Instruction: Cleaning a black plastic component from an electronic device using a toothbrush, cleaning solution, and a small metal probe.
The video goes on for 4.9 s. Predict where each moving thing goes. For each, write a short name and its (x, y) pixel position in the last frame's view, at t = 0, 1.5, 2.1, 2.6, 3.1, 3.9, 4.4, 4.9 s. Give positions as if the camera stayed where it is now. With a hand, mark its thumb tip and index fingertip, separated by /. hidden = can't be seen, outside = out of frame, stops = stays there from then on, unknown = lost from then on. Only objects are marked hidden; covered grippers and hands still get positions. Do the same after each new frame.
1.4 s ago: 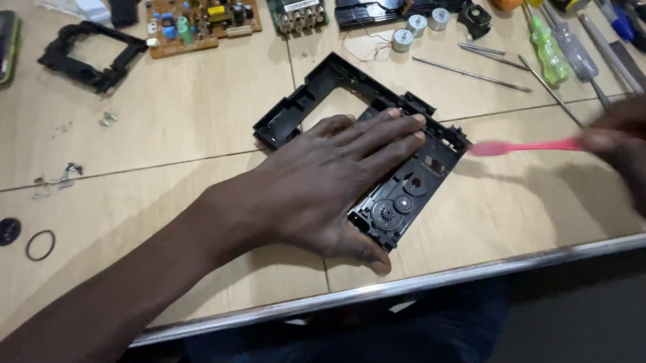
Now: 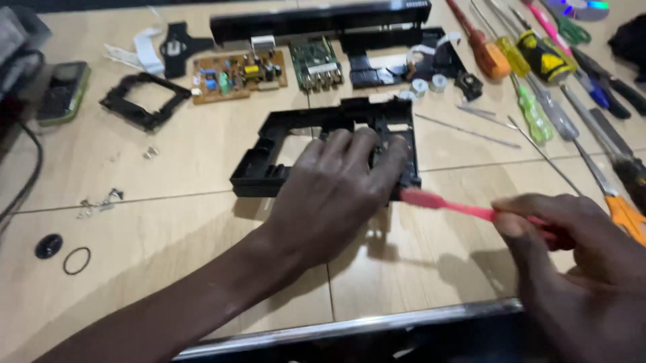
black plastic disc drive chassis: (325, 149) (314, 160) (317, 157) (317, 162) (322, 161) (322, 161) (315, 156) (326, 165)
pink toothbrush: (479, 212) (466, 207) (470, 210) (473, 213) (475, 210) (475, 215) (466, 216) (549, 192)
left hand: (372, 167)/(396, 136) (371, 168)/(378, 134) (373, 161)/(378, 138) (375, 171)/(382, 150) (375, 176)/(386, 150) (374, 185)/(387, 158) (364, 179)/(380, 153) (371, 179)/(390, 154)
right hand: (518, 206)/(512, 201) (493, 204)/(490, 201) (510, 215)/(509, 206) (499, 208)/(498, 202) (502, 203)/(500, 204) (503, 216)/(493, 213) (502, 213)/(488, 212) (566, 201)/(560, 210)

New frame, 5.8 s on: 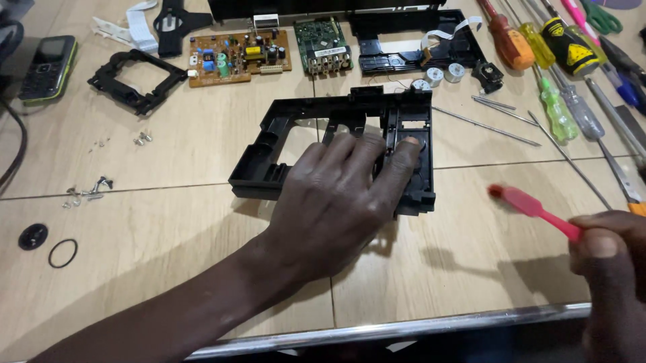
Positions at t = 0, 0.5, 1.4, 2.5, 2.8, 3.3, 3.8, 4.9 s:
black plastic disc drive chassis: (338, 151) (336, 157) (334, 164) (318, 174) (321, 171) (324, 173) (321, 174) (314, 178)
pink toothbrush: (560, 224) (495, 220) (464, 223) (444, 224) (442, 229) (458, 220) (485, 236) (451, 220)
left hand: (384, 164)/(408, 138) (421, 244)/(389, 165) (383, 233)/(405, 167) (393, 210)/(377, 138) (394, 208)/(382, 136) (393, 213)/(385, 143) (392, 210)/(382, 141) (387, 208)/(373, 138)
right hand: (597, 237)/(573, 225) (521, 240)/(514, 224) (481, 234)/(474, 224) (471, 254)/(457, 232) (480, 253)/(460, 236) (494, 248)/(477, 234) (499, 259)/(480, 246) (459, 249)/(458, 237)

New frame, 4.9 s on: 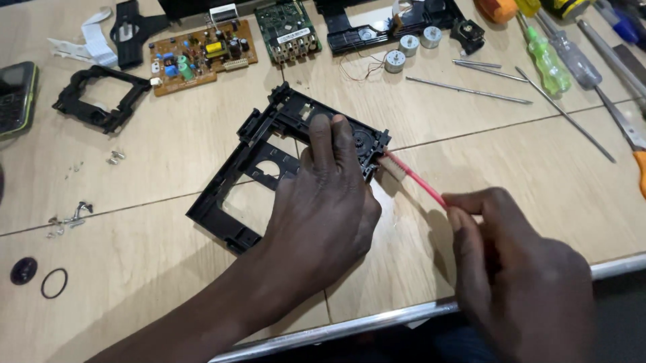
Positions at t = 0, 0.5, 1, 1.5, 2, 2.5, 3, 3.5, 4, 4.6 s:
black plastic disc drive chassis: (288, 171) (288, 169) (283, 167) (286, 164) (285, 165) (286, 147) (283, 145) (284, 144) (274, 152) (277, 153)
pink toothbrush: (436, 196) (427, 202) (434, 190) (443, 195) (436, 164) (501, 151) (475, 175) (427, 176) (410, 115) (391, 71)
left hand: (368, 192)/(342, 121) (365, 191)/(339, 120) (365, 190)/(338, 118) (364, 187)/(339, 115) (365, 186)/(339, 116) (342, 194)/(348, 119) (331, 126)/(336, 71) (329, 140)/(333, 89) (356, 196)/(324, 83) (355, 201)/(315, 83)
right hand: (447, 225)/(445, 213) (450, 227)/(439, 212) (450, 215)/(438, 203) (461, 210)/(445, 183) (474, 184)/(443, 167) (522, 174)/(513, 159) (507, 192)/(496, 176) (456, 172)/(443, 166) (424, 117)/(417, 118) (402, 79)/(392, 74)

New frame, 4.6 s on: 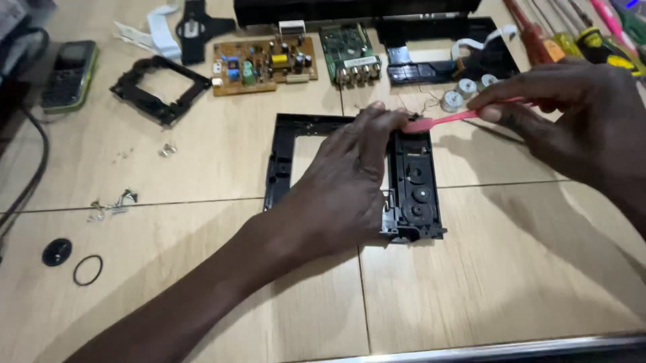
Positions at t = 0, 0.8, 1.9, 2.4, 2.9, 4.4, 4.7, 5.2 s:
black plastic disc drive chassis: (353, 176) (358, 175) (395, 146) (398, 147) (406, 153) (414, 154) (412, 148) (417, 151)
pink toothbrush: (469, 114) (498, 112) (523, 156) (544, 140) (551, 148) (541, 115) (587, 96) (543, 36)
left hand: (424, 236)/(407, 117) (404, 176)/(393, 109) (384, 140)/(451, 46) (377, 135)/(441, 44) (398, 150)/(435, 61) (395, 140)/(444, 65) (387, 158)/(442, 65) (431, 261)/(438, 98)
right hand: (480, 124)/(469, 117) (509, 103)/(501, 95) (542, 196)/(542, 150) (567, 183)/(538, 135) (568, 204)/(578, 128) (607, 143)/(592, 98) outside/(640, 54) (514, 71)/(501, 32)

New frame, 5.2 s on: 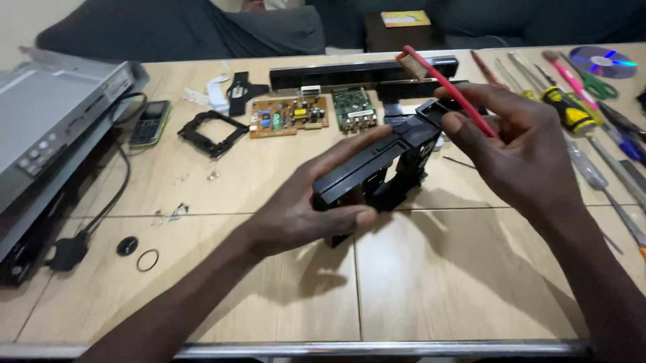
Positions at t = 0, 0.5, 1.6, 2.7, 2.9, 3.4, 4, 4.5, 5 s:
black plastic disc drive chassis: (382, 166) (385, 172) (357, 140) (359, 150) (353, 148) (376, 154) (375, 154) (379, 160) (383, 163)
pink toothbrush: (459, 99) (431, 154) (540, 217) (416, 187) (395, 208) (486, 187) (429, 172) (434, 198) (392, 252)
left hand: (373, 214)/(389, 133) (392, 218)/(380, 132) (354, 173)/(355, 104) (369, 184)/(359, 112) (362, 189)/(354, 116) (374, 201)/(370, 123) (368, 204)/(368, 122) (369, 215)/(380, 140) (370, 216)/(378, 133)
right hand: (441, 119)/(439, 96) (444, 211)/(436, 162) (578, 238)/(549, 210) (448, 180)/(440, 184) (438, 192)/(429, 197) (516, 184)/(505, 191) (455, 182)/(449, 192) (462, 200)/(453, 215) (405, 214)/(405, 232)

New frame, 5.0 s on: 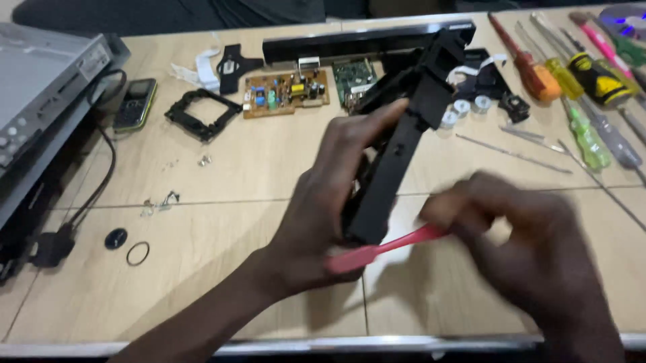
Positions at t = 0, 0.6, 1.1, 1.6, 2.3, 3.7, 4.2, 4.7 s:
black plastic disc drive chassis: (402, 136) (386, 130) (331, 145) (383, 167) (402, 215) (388, 186) (367, 190) (364, 193)
pink toothbrush: (409, 239) (410, 209) (469, 190) (489, 209) (538, 181) (500, 254) (469, 243) (460, 247)
left hand: (386, 200)/(397, 100) (391, 192)/(390, 100) (276, 88)/(317, 64) (327, 145)/(315, 81) (374, 290)/(443, 228) (418, 238)/(440, 181) (404, 242)/(425, 178) (411, 249)/(423, 179)
right hand: (425, 196)/(424, 215) (428, 193)/(437, 201) (480, 208)/(478, 191) (430, 234)/(444, 202) (510, 214)/(500, 182) (529, 296)/(512, 258) (483, 282)/(469, 246) (480, 276)/(460, 251)

